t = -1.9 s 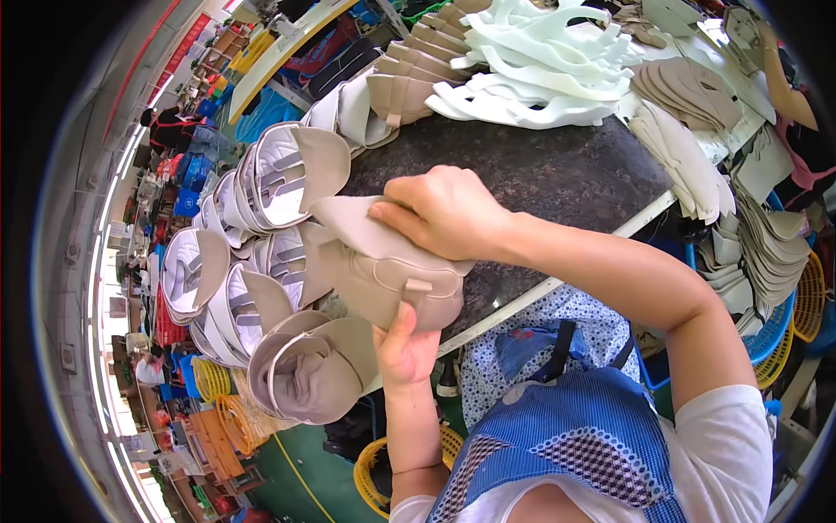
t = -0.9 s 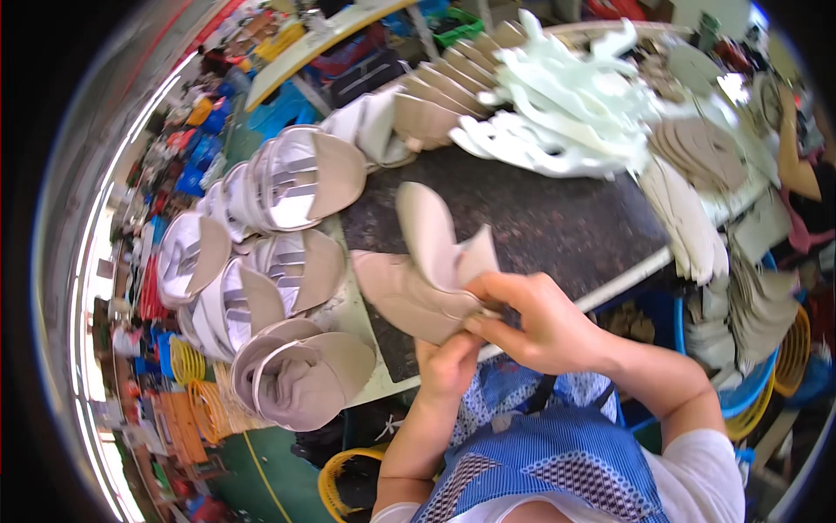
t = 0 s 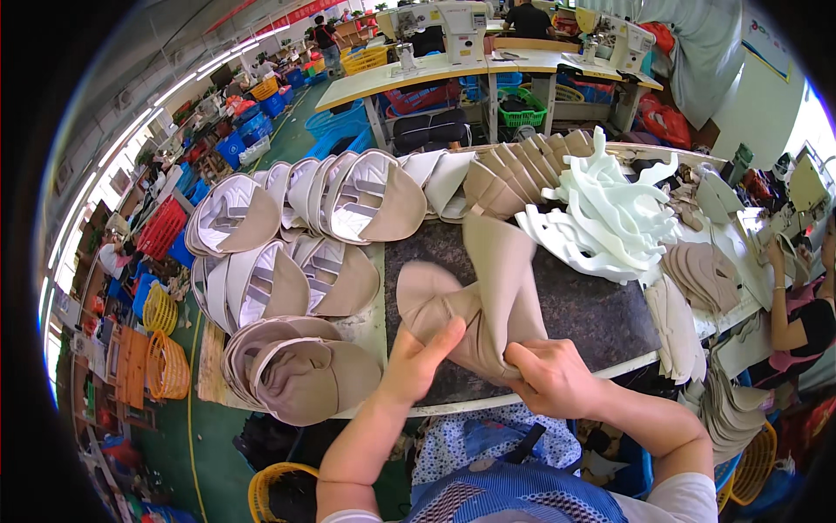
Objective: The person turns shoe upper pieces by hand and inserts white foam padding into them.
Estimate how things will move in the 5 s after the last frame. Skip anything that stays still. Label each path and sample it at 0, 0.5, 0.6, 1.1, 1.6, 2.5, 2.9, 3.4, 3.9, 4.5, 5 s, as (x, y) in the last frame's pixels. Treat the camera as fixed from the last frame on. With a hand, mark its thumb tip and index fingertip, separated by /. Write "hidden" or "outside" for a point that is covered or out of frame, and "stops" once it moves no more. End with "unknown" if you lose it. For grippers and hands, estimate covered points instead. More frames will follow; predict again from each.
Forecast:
beige shoe upper: (473, 307) (468, 305) (478, 303) (460, 298) (441, 295) (428, 296) (441, 303) (469, 332) (474, 326) (481, 352) (477, 396)
left hand: (458, 321)/(472, 295) (463, 331)/(485, 296) (461, 337)/(483, 303) (429, 316)/(471, 291) (471, 342)/(442, 280) (454, 334)/(428, 282) (473, 345)/(439, 279) (477, 340)/(465, 308) (488, 344)/(484, 316) (467, 403)/(484, 354) (458, 399)/(467, 373)
right hand: (514, 380)/(516, 363) (538, 271)/(536, 266) (556, 264)/(556, 274) (516, 253)/(518, 261) (501, 249)/(480, 249) (484, 351)/(485, 329) (493, 362)/(495, 352) (496, 372)/(509, 373) (500, 362)/(507, 377) (516, 374)/(510, 379) (511, 432)/(509, 436)

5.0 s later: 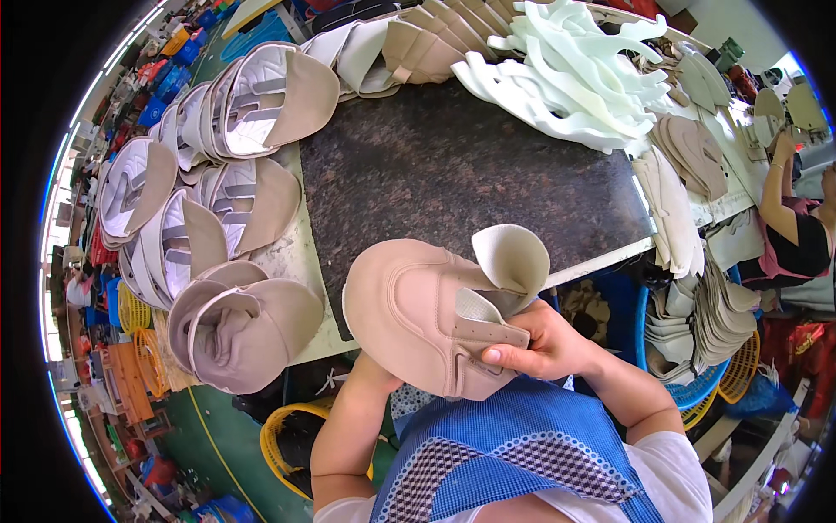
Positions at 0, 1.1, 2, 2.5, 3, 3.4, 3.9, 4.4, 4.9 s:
beige shoe upper: (438, 314) (401, 290) (455, 262) (417, 256) (382, 243) (384, 231) (388, 205) (413, 194) (423, 182)
left hand: (414, 322)/(422, 281) (362, 257)/(370, 228) (436, 288)/(458, 245) (378, 260)/(384, 213) (369, 253)/(390, 218) (397, 246)/(393, 207) (393, 216)/(363, 161) (470, 265)/(456, 218) (434, 214)/(440, 206)
right hand: (488, 361)/(487, 359) (470, 390)/(476, 367) (499, 182)/(508, 204) (469, 138)/(476, 114) (412, 255)/(412, 221) (431, 234)/(428, 226) (466, 206)/(463, 196) (485, 220)/(475, 204) (498, 218)/(485, 206)

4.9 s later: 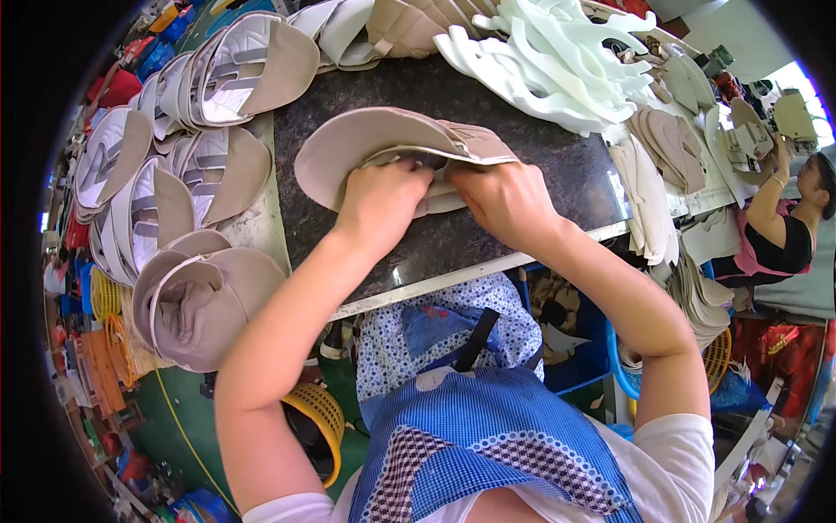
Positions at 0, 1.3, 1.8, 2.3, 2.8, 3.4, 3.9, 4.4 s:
beige shoe upper: (398, 154) (358, 196) (457, 106) (472, 105) (463, 106) (419, 178) (503, 188) (414, 184)
left hand: (408, 187)/(414, 179) (378, 298)/(381, 233) (435, 200)/(431, 180) (414, 186)/(430, 161) (394, 174)/(415, 157) (427, 276)/(415, 246) (475, 266)/(433, 280) (357, 226)/(363, 216)
right hand: (472, 195)/(460, 182) (411, 284)/(393, 223) (506, 159)/(475, 163) (487, 170)/(483, 168) (489, 191)/(484, 181) (491, 187)/(431, 172) (528, 176)/(499, 156) (415, 319)/(396, 282)

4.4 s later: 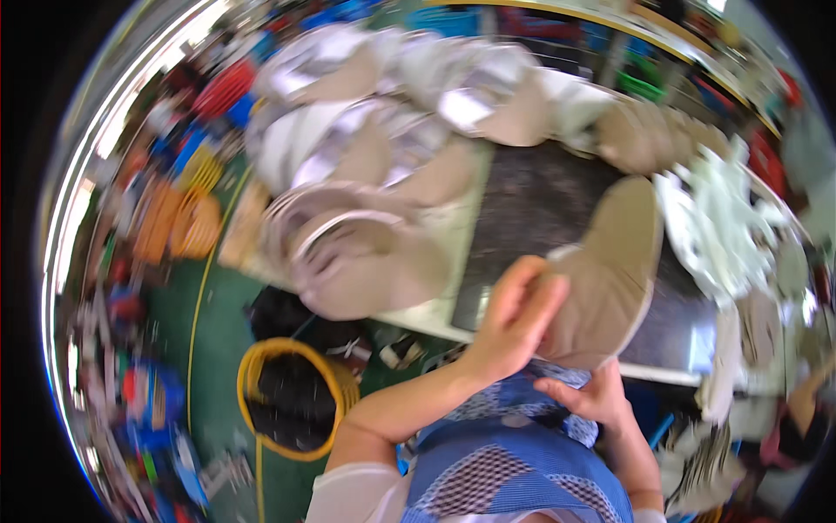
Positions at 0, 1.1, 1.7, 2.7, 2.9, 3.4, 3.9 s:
beige shoe upper: (604, 281) (343, 285) (569, 258) hidden hidden hidden hidden
stack of nested beige shoe uppers: (353, 251) (298, 275) (460, 205) (756, 205) (741, 215) (733, 167) (712, 162)
stack of nested beige shoe uppers: (653, 137) (653, 137) (653, 137) (653, 137) (653, 137) (650, 138) (634, 134)
left hand: (556, 288)/(557, 283) (240, 282)/(246, 264) (296, 203)/(314, 160) (735, 172)/(719, 177) (737, 162)/(724, 152) (612, 178)/(598, 107) (587, 167)/(592, 124)
right hand: (543, 377)/(548, 343) (282, 315)/(290, 301) (399, 370)/(384, 276) (773, 217)/(767, 220) (757, 225)/(751, 225) (743, 181)/(737, 161) (737, 188)/(731, 185)

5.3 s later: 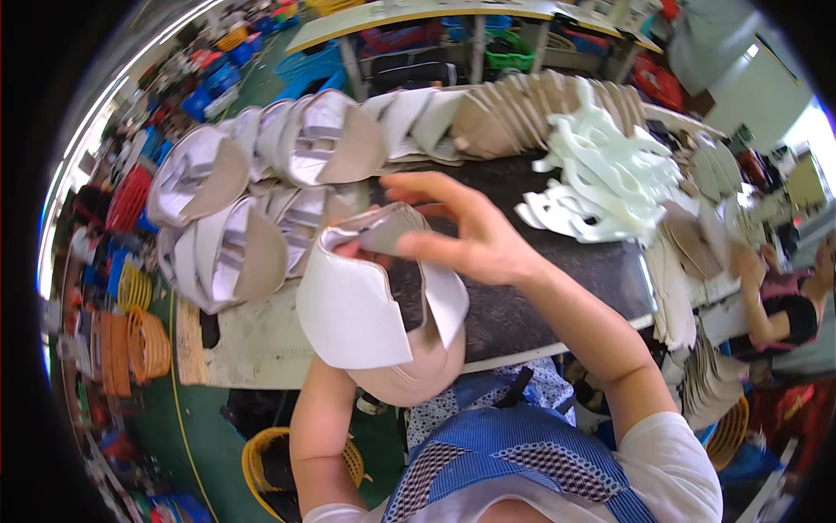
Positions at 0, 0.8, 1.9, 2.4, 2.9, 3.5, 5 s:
beige shoe upper with white lining: (385, 307) (490, 314) (503, 316) (503, 316) (503, 316) (503, 316) (505, 328)
white foam padding strip: hidden hidden hidden hidden (623, 188) (667, 259) (492, 271)
left hand: (373, 248)/(374, 221) (477, 297)/(451, 221) (537, 245)/(546, 206) (548, 267)/(565, 233) (546, 268)/(563, 234) (465, 279)/(433, 209) (467, 289)/(468, 273)
right hand: (415, 227)/(400, 198) (489, 269)/(483, 232) (591, 189)/(586, 183) (588, 206)/(591, 200) (622, 191)/(616, 183) (677, 233)/(660, 222) (509, 273)/(518, 259)

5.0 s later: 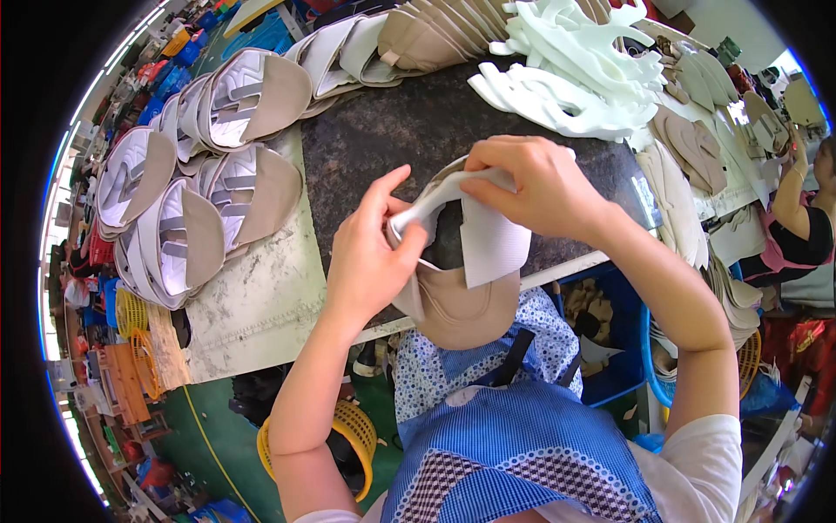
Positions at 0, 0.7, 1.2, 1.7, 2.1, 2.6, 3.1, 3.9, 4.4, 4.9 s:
beige shoe upper with white lining: (464, 259) (509, 272) (513, 264) (519, 226) (506, 229) (495, 222) (502, 219) (370, 273) (355, 240) (378, 201)
white foam padding strip: (447, 191) (473, 195) (483, 195) (481, 184) (453, 184) (447, 187) (456, 168) hidden hidden hidden
left hand: (418, 218)/(419, 199) (449, 218)/(438, 212) (450, 218)/(473, 187) (457, 193)/(446, 168) (441, 200)/(443, 182) (434, 205)/(439, 184) (442, 183)/(446, 169) (263, 250)/(358, 191) (392, 199)/(401, 145) (293, 202)/(345, 161)
right hand: (468, 190)/(479, 172) (477, 202)/(495, 186) (501, 197)/(516, 177) (462, 297)/(469, 235) (491, 185)/(480, 153) (473, 177)/(475, 160) (478, 170)/(481, 157) (442, 161)/(436, 97) (434, 217)/(421, 211) (508, 148)/(497, 138)

